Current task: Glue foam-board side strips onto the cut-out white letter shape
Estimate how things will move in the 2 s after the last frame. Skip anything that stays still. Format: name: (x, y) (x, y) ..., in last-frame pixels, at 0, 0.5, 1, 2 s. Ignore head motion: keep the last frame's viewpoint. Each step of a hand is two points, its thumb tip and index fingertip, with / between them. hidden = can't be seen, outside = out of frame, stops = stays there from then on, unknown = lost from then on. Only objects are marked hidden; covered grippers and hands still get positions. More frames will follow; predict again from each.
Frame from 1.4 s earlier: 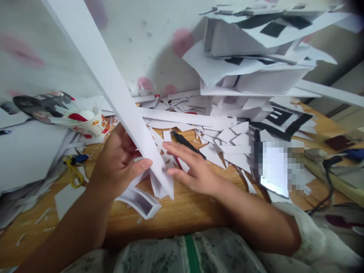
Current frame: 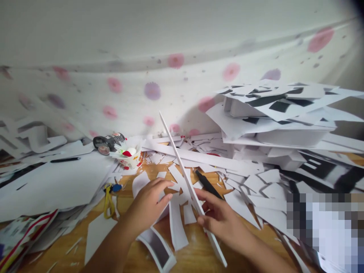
left hand: (170, 192)/(176, 186) (160, 196)/(166, 194) (170, 199)/(171, 201) (160, 193)/(159, 191)

